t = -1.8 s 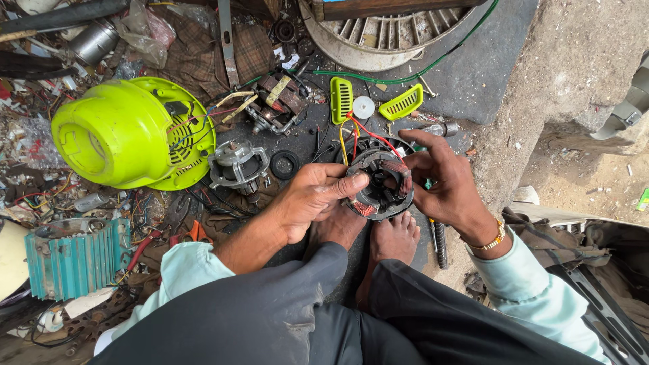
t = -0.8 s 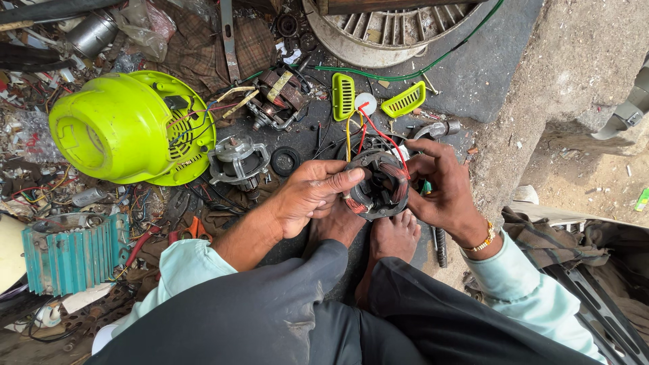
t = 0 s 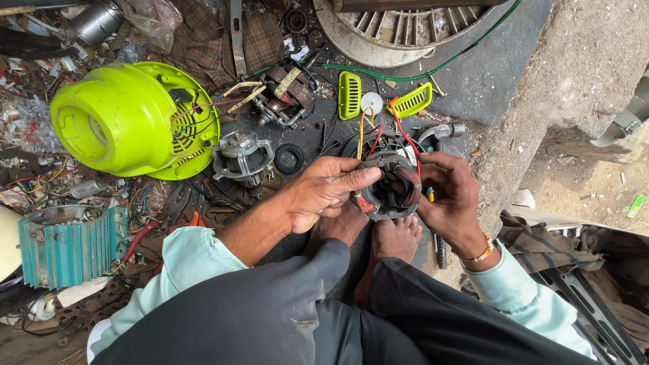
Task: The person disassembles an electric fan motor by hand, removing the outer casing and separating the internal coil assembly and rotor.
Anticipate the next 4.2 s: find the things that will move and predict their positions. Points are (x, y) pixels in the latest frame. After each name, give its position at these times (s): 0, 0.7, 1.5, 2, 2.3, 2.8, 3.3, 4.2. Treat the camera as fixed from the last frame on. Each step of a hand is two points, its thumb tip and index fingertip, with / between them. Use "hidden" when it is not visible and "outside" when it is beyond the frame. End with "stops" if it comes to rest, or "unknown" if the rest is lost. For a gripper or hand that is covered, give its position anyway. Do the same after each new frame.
left hand: (372, 173)/(380, 180) (372, 174)/(375, 186) (374, 178)/(376, 187) (372, 180)/(380, 184) (372, 180)/(376, 183) (373, 179)/(376, 185) (373, 181)/(376, 185) (374, 181)/(372, 190)
right hand: (402, 185)/(425, 153) (402, 180)/(415, 151) (406, 183)/(419, 155) (404, 186)/(414, 154) (404, 183)/(413, 154) (401, 180)/(411, 152) (399, 182)/(402, 157) (398, 184)/(404, 176)

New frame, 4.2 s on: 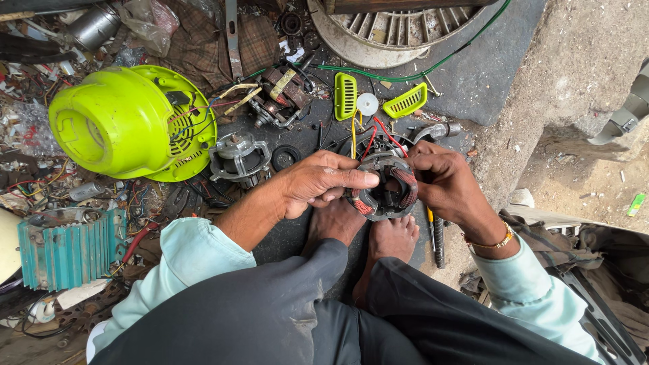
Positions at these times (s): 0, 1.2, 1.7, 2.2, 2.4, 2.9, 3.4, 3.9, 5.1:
left hand: (370, 180)/(368, 189) (371, 178)/(372, 186) (371, 180)/(371, 187) (372, 184)/(379, 177) (372, 184)/(378, 182) (370, 185)/(374, 185) (370, 189)/(367, 182) (307, 151)/(378, 171) (361, 216)/(351, 189)
right hand: (394, 183)/(399, 175) (396, 182)/(408, 159) (391, 183)/(406, 163) (401, 184)/(403, 158) (396, 185)/(403, 156) (400, 183)/(402, 155) (420, 180)/(404, 152) (380, 225)/(387, 195) (419, 203)/(415, 190)

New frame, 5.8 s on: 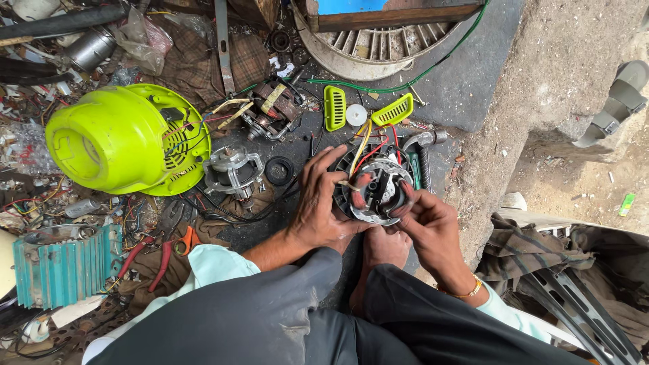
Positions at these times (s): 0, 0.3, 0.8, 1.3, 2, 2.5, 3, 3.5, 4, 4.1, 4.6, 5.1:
copper-wound motor stator with wires: (381, 191) (383, 189) (385, 191) (384, 194) (384, 193) (389, 194) (390, 194) (389, 193) (387, 193) (388, 194) (396, 199) (396, 199)
round black ribbed plastic base: (369, 178) (370, 178) (372, 178) (373, 180) (374, 179) (377, 180) (379, 181) (378, 181) (377, 182) (377, 181) (381, 185) (380, 190)
left hand: (374, 222)/(347, 174) (368, 220)/(356, 180) (357, 221)/(367, 184) (361, 223)/(375, 181) (360, 225)/(375, 181) (364, 224)/(377, 177) (368, 218)/(379, 177) (365, 216)/(379, 174) (362, 216)/(375, 177) (365, 217)/(376, 181) (364, 226)/(370, 191) (372, 229)/(380, 190)
right hand: (395, 211)/(395, 193) (390, 215)/(394, 202) (394, 216)/(401, 210) (403, 218)/(402, 204) (392, 210)/(410, 198) (450, 191)/(444, 182) (399, 214)/(395, 198) (390, 207)/(388, 197) (391, 213)/(390, 200) (396, 215)/(391, 199) (426, 207)/(436, 204) (410, 212)/(424, 207)

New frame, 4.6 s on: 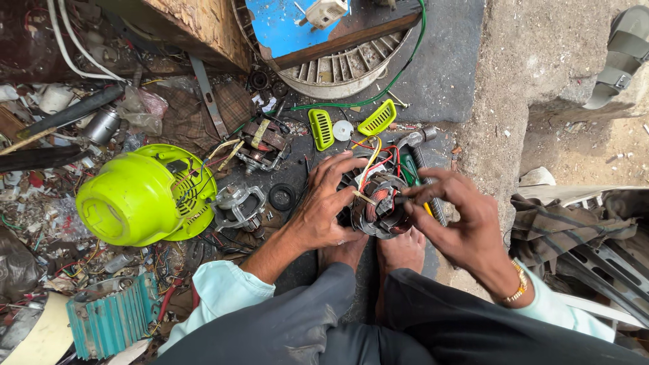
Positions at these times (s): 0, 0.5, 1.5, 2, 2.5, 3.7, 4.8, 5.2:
copper-wound motor stator with wires: (381, 205) (373, 205) (378, 193) (379, 192) (376, 200) (381, 185) stops
round black ribbed plastic base: (369, 194) (363, 199) (363, 193) (358, 191) (352, 191) (374, 201) (366, 200) (355, 197)
left hand: (362, 235)/(359, 201) (364, 237)/(361, 200) (342, 223)/(351, 201) (345, 226)/(353, 201) (336, 211)/(348, 200) (339, 203)/(356, 185) (346, 211)/(358, 176) (338, 189)/(351, 174)
right hand: (409, 207)/(416, 202) (388, 215)/(397, 208) (382, 218)/(380, 211) (383, 210)/(380, 198) (380, 222)/(373, 210) (410, 202)/(406, 190) (387, 189)/(392, 194) (387, 185)/(392, 198)

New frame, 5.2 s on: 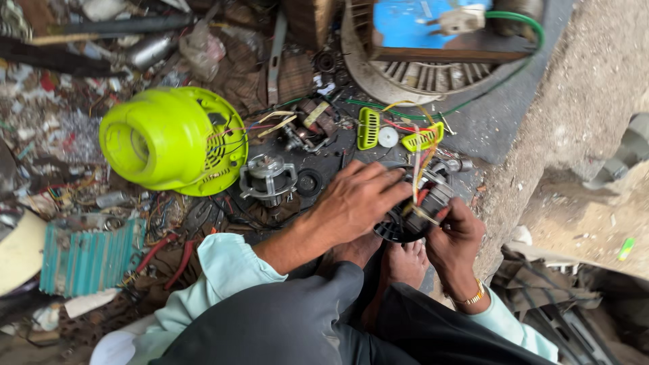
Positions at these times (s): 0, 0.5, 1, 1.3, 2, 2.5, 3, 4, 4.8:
copper-wound motor stator with wires: (427, 201) (436, 203) (448, 202) (443, 197) stops
left hand: (390, 195)/(410, 183) (396, 198)/(406, 184) (397, 206)/(410, 173) (391, 210)/(404, 175) (400, 207)/(409, 180) (395, 204)/(409, 181) stops
right hand: (430, 202)/(433, 215) (428, 202)/(436, 198) (442, 202)/(452, 208) (443, 203)/(451, 210) (438, 204)/(448, 209) (443, 202)/(454, 216) (433, 202)/(442, 198) (439, 227)/(433, 202) (433, 211)/(434, 200)

